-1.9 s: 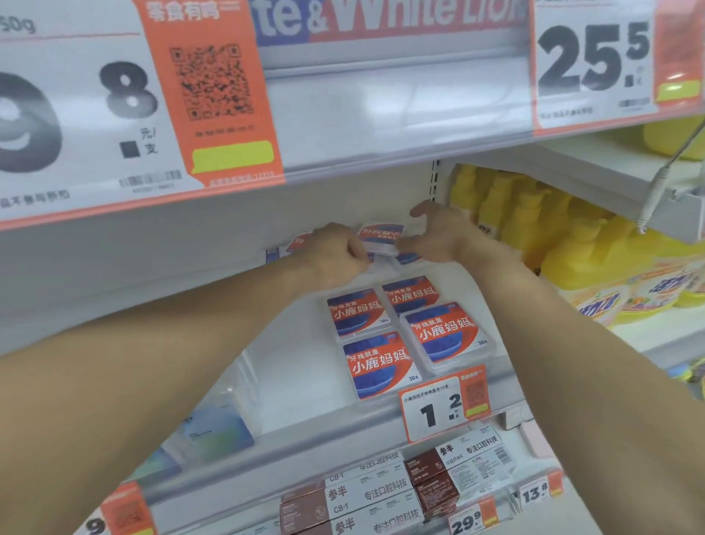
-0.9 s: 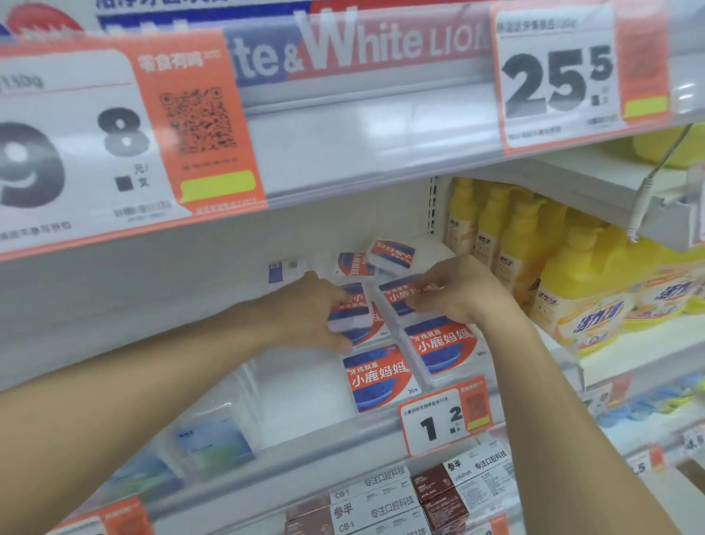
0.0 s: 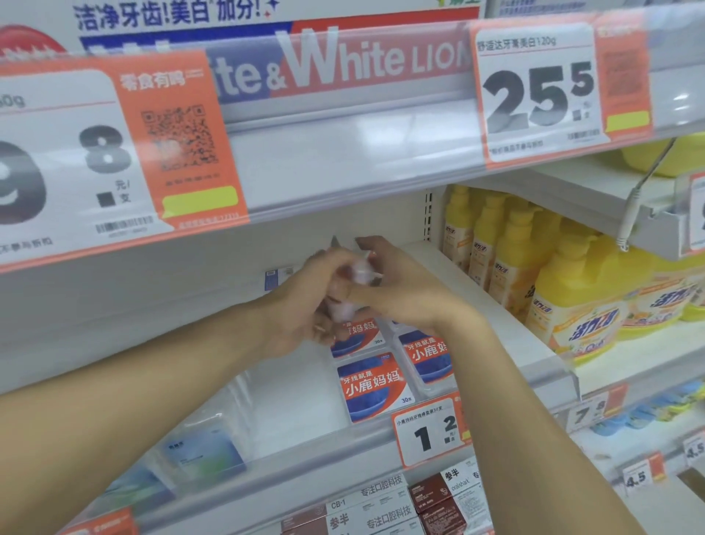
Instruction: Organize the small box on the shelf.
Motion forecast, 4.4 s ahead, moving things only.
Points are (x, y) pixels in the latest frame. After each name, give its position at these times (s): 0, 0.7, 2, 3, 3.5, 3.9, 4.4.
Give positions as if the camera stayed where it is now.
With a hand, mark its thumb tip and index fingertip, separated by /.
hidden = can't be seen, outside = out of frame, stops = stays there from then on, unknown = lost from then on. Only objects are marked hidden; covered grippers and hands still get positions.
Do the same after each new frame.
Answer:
red and blue floss pick box: (350, 285) (348, 314) (340, 335) stops
red and blue floss pick box: (281, 277) (281, 277) (281, 268) (285, 355) (318, 359) (308, 348) (337, 347)
red and blue floss pick box: (381, 260) (381, 260) (392, 212) (365, 397) (384, 393) (372, 391) (378, 394)
left hand: (359, 255)/(365, 292) (350, 309)/(336, 307) (302, 286)/(279, 260) (339, 349)/(323, 348) (368, 370)/(315, 341) (366, 356)/(306, 331) (365, 346)/(331, 328)
right hand: (328, 286)/(348, 244) (368, 332)/(387, 265) (369, 235)/(390, 200) (331, 410)/(386, 369) (395, 416)/(374, 378) (342, 429)/(355, 395) (404, 373)/(381, 327)

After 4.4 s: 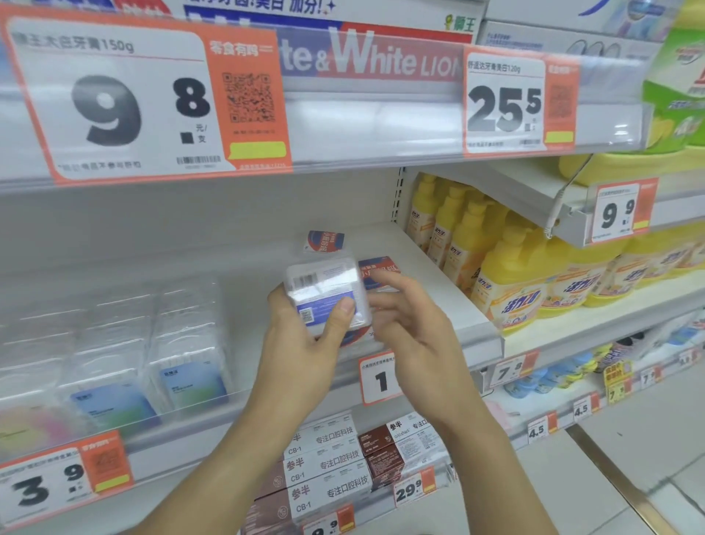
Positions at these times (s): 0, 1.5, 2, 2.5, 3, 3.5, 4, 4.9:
red and blue floss pick box: (326, 293) (417, 300) (409, 281) (405, 299) (406, 300) (408, 299) (405, 302) (404, 303)
red and blue floss pick box: (355, 334) (347, 325) (372, 330) (352, 331) (352, 331) (352, 331) (352, 331) hidden
red and blue floss pick box: (325, 242) (325, 242) (325, 242) (325, 242) (333, 226) (348, 271) (348, 309) (348, 320)
left hand: (346, 298)/(315, 283) (368, 339)/(330, 295) (399, 346)/(389, 283) (350, 218)/(337, 198) (357, 243)/(322, 227) (349, 260)/(311, 239) (372, 346)/(330, 287) (357, 349)/(324, 303)
right hand: (377, 319)/(362, 281) (392, 317)/(435, 266) (417, 284)/(423, 263) (408, 307)/(421, 274) (401, 303)/(417, 270) (403, 299)/(422, 278) (384, 336)/(406, 277) (392, 343)/(406, 285)

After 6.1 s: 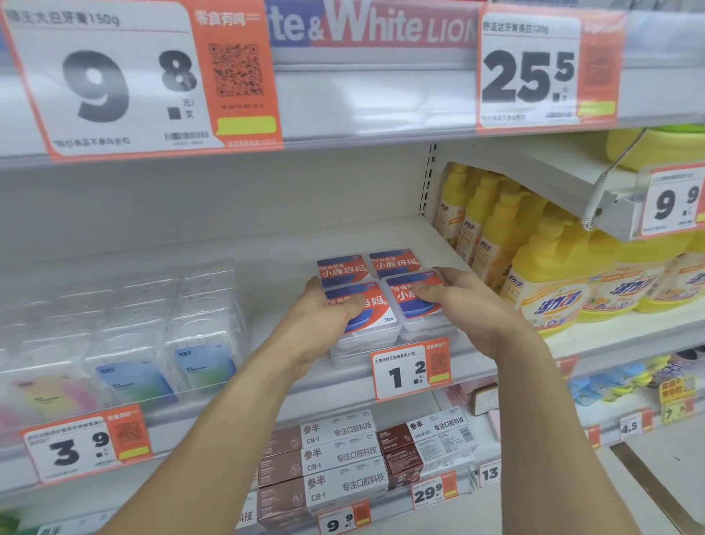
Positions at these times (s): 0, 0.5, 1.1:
left hand: (367, 296)/(352, 284) (361, 300)/(329, 277) (363, 300)/(346, 292)
right hand: (410, 286)/(412, 279) (420, 278)/(442, 258) (435, 259)/(465, 240)

